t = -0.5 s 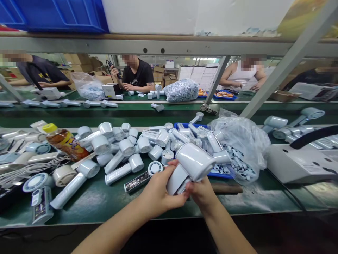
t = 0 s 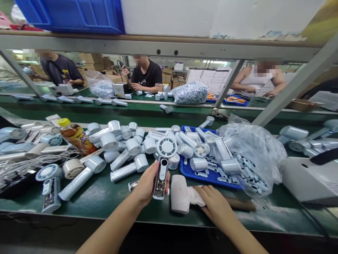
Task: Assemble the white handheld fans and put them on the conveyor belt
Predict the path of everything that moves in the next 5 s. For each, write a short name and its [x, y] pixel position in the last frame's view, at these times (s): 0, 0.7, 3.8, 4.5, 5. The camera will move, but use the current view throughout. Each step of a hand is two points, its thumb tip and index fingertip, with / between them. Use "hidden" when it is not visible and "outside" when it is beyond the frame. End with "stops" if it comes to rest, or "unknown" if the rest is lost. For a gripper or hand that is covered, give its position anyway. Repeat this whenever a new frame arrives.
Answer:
cloth-wrapped mallet: [198, 198] [192, 196] [214, 197] stops
white handheld fan: [164, 166] [165, 164] [206, 121] stops
white handheld fan: [166, 109] [166, 109] [173, 121] [169, 172] [172, 180]
small white switch cover: hidden hidden hidden [249, 157] [185, 183]
left hand: [159, 160]/[169, 168] [159, 162]/[165, 162] [150, 112]/[159, 109] [167, 165]/[170, 167] [179, 183]/[171, 166]
right hand: [200, 203]/[194, 189] [197, 203]/[196, 217] [251, 171]/[243, 162] [252, 159]/[246, 154] [183, 191]/[182, 177]

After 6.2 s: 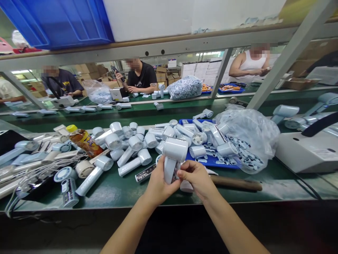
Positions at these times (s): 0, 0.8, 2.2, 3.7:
cloth-wrapped mallet: [214, 181] [214, 181] [214, 181] [197, 179]
white handheld fan: [173, 158] [184, 161] [185, 162] [164, 158]
small white switch cover: [178, 169] [186, 178] [186, 175] [167, 161]
left hand: [181, 177]/[173, 158] [186, 187]/[181, 164] [184, 187]/[178, 164] [156, 157]/[162, 156]
right hand: [175, 172]/[183, 170] [181, 180]/[176, 168] [186, 179]/[177, 164] [205, 195]/[200, 199]

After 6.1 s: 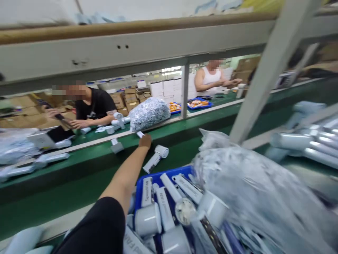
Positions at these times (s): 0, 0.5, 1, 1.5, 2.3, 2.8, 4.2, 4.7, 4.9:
white handheld fan: [142, 136] [104, 151] hidden hidden hidden hidden hidden hidden hidden
left hand: [154, 139]/[152, 136] [87, 141]/[92, 138] unknown

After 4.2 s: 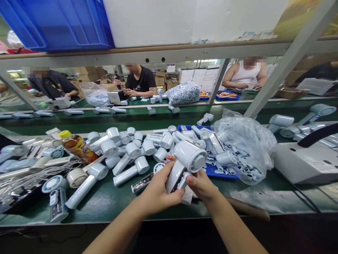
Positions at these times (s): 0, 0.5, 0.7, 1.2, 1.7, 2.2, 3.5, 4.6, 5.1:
cloth-wrapped mallet: [224, 202] [224, 202] [224, 202] [198, 190] [225, 183] [196, 182] [200, 189] stops
white handheld fan: [183, 164] [186, 165] [182, 166] [171, 161] [163, 157] [162, 156] [194, 110] [201, 118] [201, 118]
white handheld fan: hidden hidden hidden hidden hidden hidden hidden [181, 111] [218, 134]
white handheld fan: [174, 109] [174, 109] [174, 109] [174, 109] [174, 109] [174, 109] [174, 109] [197, 104] [225, 113]
small white switch cover: [183, 180] [182, 181] [182, 178] [169, 169] [166, 162] [166, 162] hidden hidden hidden
left hand: [183, 191]/[183, 162] [184, 191]/[184, 166] [184, 187]/[183, 164] [172, 173]/[173, 163] [159, 158]/[166, 160] [151, 157]/[162, 152] [194, 114]/[192, 114] [180, 114]/[183, 107] [215, 141]/[216, 130]
right hand: [188, 179]/[173, 158] [183, 178]/[181, 164] [182, 176]/[175, 162] [191, 193]/[185, 172] [214, 194]/[210, 203] [201, 198]/[200, 206] unknown

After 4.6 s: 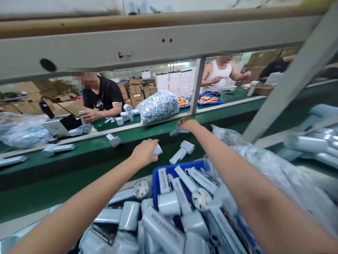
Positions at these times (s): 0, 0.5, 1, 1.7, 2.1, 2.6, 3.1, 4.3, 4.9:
white handheld fan: [180, 129] [229, 165] [205, 209] [205, 209] [205, 209] [205, 209] [205, 209] [205, 209] hidden
left hand: [156, 157]/[159, 142] outside/[238, 234] unknown

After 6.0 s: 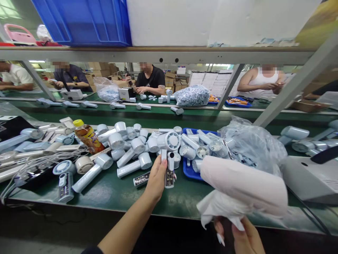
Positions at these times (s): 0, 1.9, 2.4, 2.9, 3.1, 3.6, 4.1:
cloth-wrapped mallet: [238, 201] hidden hidden hidden hidden [196, 194] [196, 194]
white handheld fan: [169, 155] [203, 117] [210, 118] stops
white handheld fan: [177, 111] [177, 111] [181, 110] [186, 118] [186, 120] [187, 105] [192, 134]
small white switch cover: hidden hidden hidden hidden hidden [238, 132] [206, 138]
left hand: [168, 159]/[171, 155] [200, 117]/[197, 116] [196, 109]/[194, 107] [197, 114]/[196, 112] [195, 116]/[194, 115] [199, 99]/[195, 104] [200, 134]/[201, 130]

